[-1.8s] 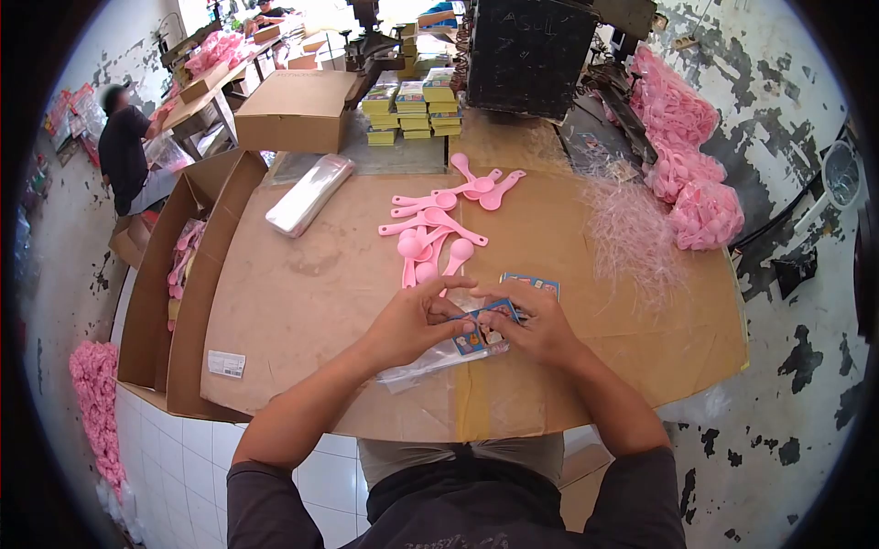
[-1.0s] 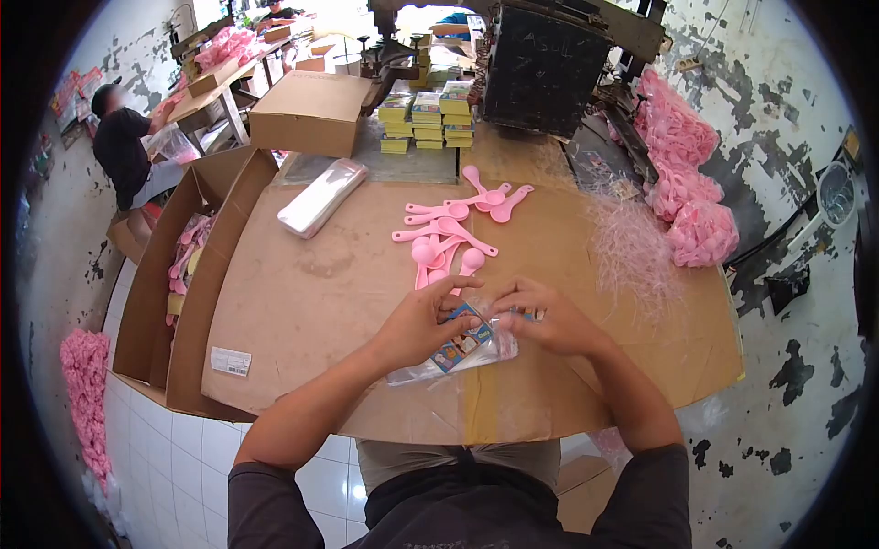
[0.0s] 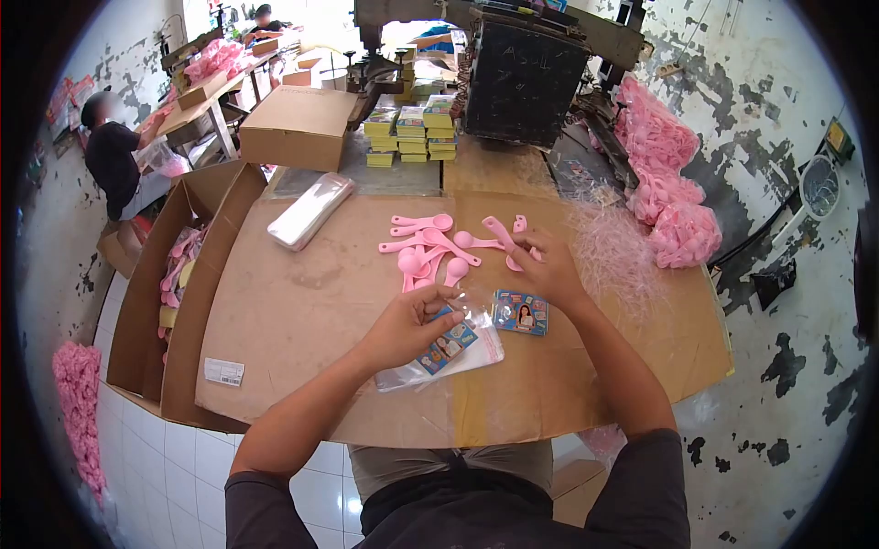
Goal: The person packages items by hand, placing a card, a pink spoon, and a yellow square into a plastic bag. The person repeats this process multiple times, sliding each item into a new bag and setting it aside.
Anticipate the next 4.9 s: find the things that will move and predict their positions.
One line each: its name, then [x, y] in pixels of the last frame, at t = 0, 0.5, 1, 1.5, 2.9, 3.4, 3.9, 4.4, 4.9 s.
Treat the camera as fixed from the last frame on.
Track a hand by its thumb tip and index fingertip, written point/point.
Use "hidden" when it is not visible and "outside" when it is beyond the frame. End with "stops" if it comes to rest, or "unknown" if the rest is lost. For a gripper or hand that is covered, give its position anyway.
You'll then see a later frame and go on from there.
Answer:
blue picture card with yellow back: [446, 342] [448, 349] [450, 354] hidden [463, 354] [466, 347] [462, 339] [463, 333] [474, 331]
clear plastic bag: [442, 347] [444, 354] [446, 357] [468, 336] [463, 344] [465, 337] [462, 329] [463, 325] [474, 321]
pink plastic spoon: [505, 243] [500, 294] [452, 346] [489, 343] hidden hidden hidden hidden hidden
left hand: [460, 319]/[463, 300] [462, 321]/[468, 303] [462, 317]/[470, 301] [459, 318]/[467, 287] [457, 317]/[460, 286] [453, 312]/[458, 282] [450, 301]/[450, 270] [448, 295]/[450, 270] [454, 304]/[462, 297]
right hand: [510, 254]/[508, 242] [504, 281]/[505, 250] [511, 286]/[483, 262] [497, 316]/[492, 305] [474, 305]/[475, 286] [557, 248]/[556, 253] [635, 250]/[634, 223] [474, 324]/[465, 297] [490, 308]/[481, 295]

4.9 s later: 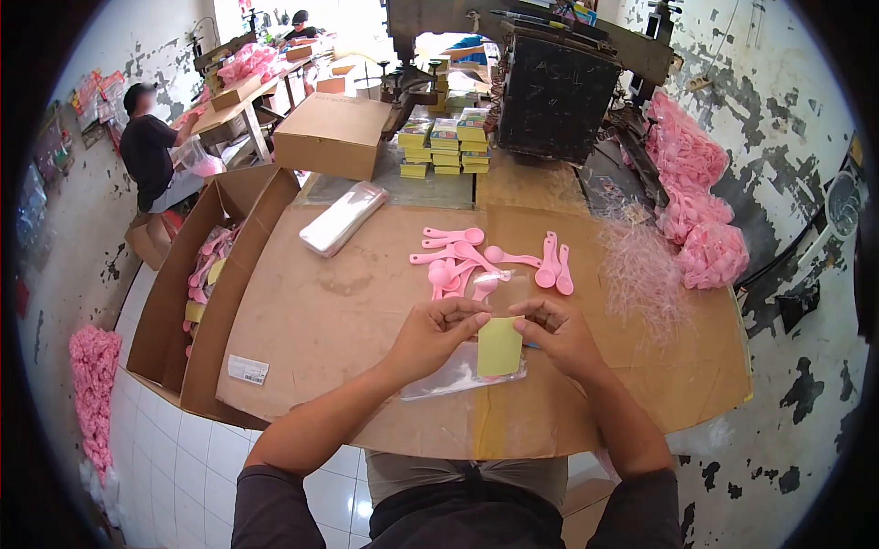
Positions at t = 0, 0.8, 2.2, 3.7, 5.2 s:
blue picture card with yellow back: [545, 334] [545, 334] hidden [558, 314] [524, 336]
left hand: [482, 318]/[489, 312] [477, 318]/[488, 310] [481, 314]/[485, 292] [476, 342]/[470, 329] [486, 339]/[486, 306]
right hand: [516, 325]/[509, 311] [529, 317]/[520, 312] [513, 347]/[506, 317] [557, 316]/[559, 303] [526, 329]/[524, 316]

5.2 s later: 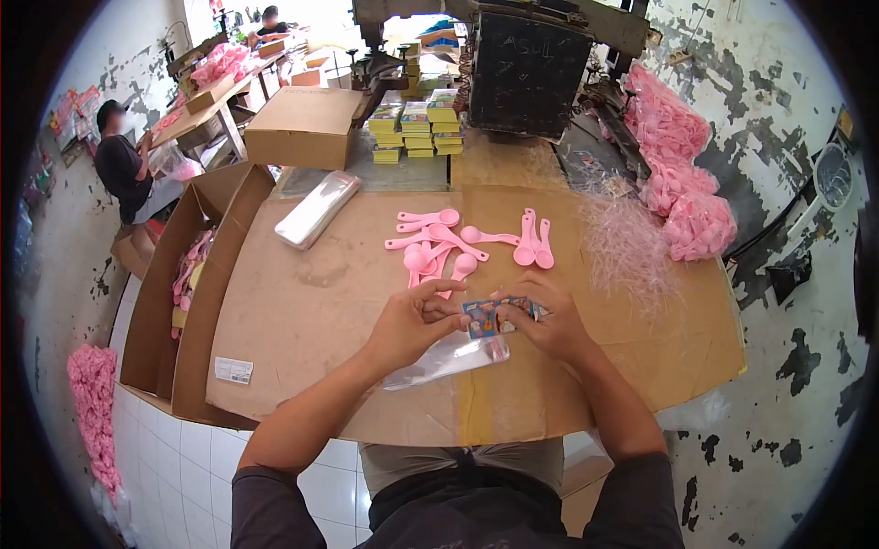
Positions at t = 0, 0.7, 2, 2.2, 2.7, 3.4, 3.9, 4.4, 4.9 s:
blue picture card with yellow back: [494, 317] [472, 316] [444, 343] [442, 343] [451, 342] [454, 349] [442, 344] [466, 337] [459, 340]
clear plastic bag: [453, 336] [452, 345] [437, 349] [436, 350] [445, 349] [450, 353] [438, 347] [460, 331] [455, 341]
pink plastic spoon: [544, 244] [544, 244] [544, 243] [545, 234] [494, 266] [486, 284] [448, 324] [475, 329] [449, 360]
left hand: [464, 322]/[462, 288] [465, 317]/[464, 285] [458, 311]/[460, 298] [455, 306]/[456, 290] [457, 306]/[459, 294] [464, 313]/[468, 301] [448, 291]/[461, 298] [448, 298]/[460, 273] [456, 316]/[464, 296]
right hand: [505, 309]/[501, 296] [493, 311]/[487, 298] [546, 245]/[551, 233] [544, 241]/[549, 217] [494, 260]/[501, 218] [484, 281]/[485, 235] [501, 256]/[469, 245] [485, 300]/[484, 293] [469, 302]/[467, 289]

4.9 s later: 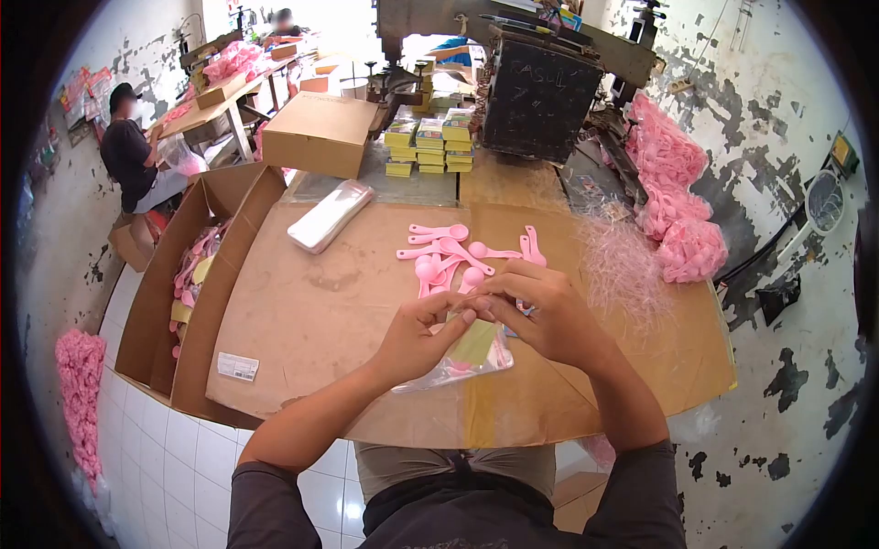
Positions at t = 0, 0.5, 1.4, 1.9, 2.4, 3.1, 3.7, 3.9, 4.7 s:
blue picture card with yellow back: [474, 343] [465, 347] [465, 332] [469, 333] [476, 328] [481, 337] [476, 325] [479, 311] hidden
clear plastic bag: [470, 344] [463, 345] [465, 333] [467, 336] [476, 328] [481, 339] [475, 328] [479, 315] hidden
pink plastic spoon: [460, 364] [461, 354] [462, 340] [467, 337] [474, 335] [479, 344] [474, 334] hidden hidden
left hand: [470, 322]/[477, 304] [462, 313]/[469, 286] [460, 298]/[470, 289] [464, 304]/[473, 293] [460, 304]/[465, 294] [456, 304]/[464, 300] [455, 302]/[460, 290] [466, 306]/[467, 289] [464, 337]/[466, 313]
right hand: [488, 308]/[486, 296] [481, 299]/[480, 282] [664, 260]/[660, 239] [490, 314]/[482, 294] [497, 299]/[488, 296] [501, 312]/[494, 307] [489, 327]/[479, 305] [493, 314]/[484, 292] [543, 317]/[542, 296]

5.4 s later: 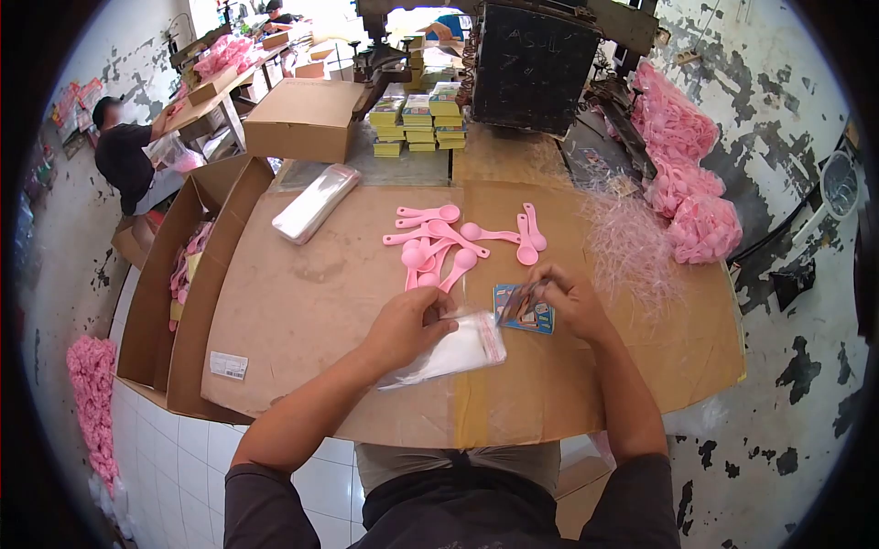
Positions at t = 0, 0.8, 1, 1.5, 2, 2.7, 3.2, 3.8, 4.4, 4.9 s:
blue picture card with yellow back: [519, 301] [499, 341] [506, 304] [511, 280] [495, 315] [469, 302] [440, 340] [437, 346] [444, 349] [434, 343]
clear plastic bag: [446, 350] [440, 329] [437, 332] [434, 342] [434, 348] [447, 339] [438, 345] [438, 346] [443, 349] [439, 343]
pink plastic spoon: [525, 240] [525, 240] [525, 240] [525, 240] [525, 240] [525, 240] [525, 240] [533, 246] [496, 275] [464, 293]
left hand: [453, 328]/[448, 316] [428, 287]/[427, 275] [438, 288]/[439, 269] [453, 307]/[450, 274] [461, 320]/[458, 282] [461, 313]/[461, 283] [460, 310]/[461, 294] [458, 305]/[462, 290] [463, 314]/[468, 299] [449, 294]/[459, 284]
right hand: [535, 294]/[531, 288] [503, 332]/[494, 325] [514, 296]/[511, 289] [522, 275]/[519, 264] [508, 303]/[499, 288] [504, 293]/[499, 281] [523, 250]/[526, 240] [533, 253]/[538, 246] [493, 254]/[486, 234] [496, 273]/[484, 238]

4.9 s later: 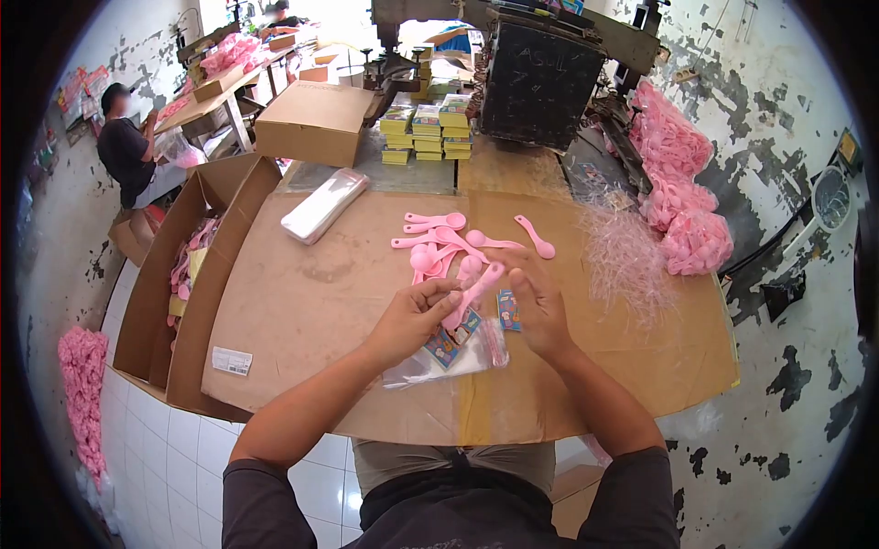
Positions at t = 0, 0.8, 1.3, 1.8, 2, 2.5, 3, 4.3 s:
blue picture card with yellow back: [452, 336] [480, 347] [465, 354] [463, 353] [462, 343] [467, 341] [479, 329] [482, 328]
clear plastic bag: [448, 342] [472, 334] [465, 344] [465, 342] [462, 336] [467, 333] [479, 328] [482, 329]
pink plastic spoon: [472, 295] [486, 344] hidden hidden hidden hidden hidden hidden
thin adhesive backing strip: hidden hidden [474, 293] [515, 272] hidden hidden hidden hidden
left hand: [459, 295]/[467, 287] [466, 327]/[479, 283] [463, 313]/[470, 279] [461, 317]/[465, 275] [458, 305]/[458, 263] [457, 297]/[454, 263] [459, 300]/[467, 289] [456, 303]/[463, 290]
right hand: [505, 276]/[494, 244] [503, 290]/[500, 277] [480, 297]/[482, 279] [530, 248]/[534, 246] [663, 243]/[655, 240] [543, 293]/[534, 269] [496, 301]/[489, 288] [499, 315]/[488, 287]

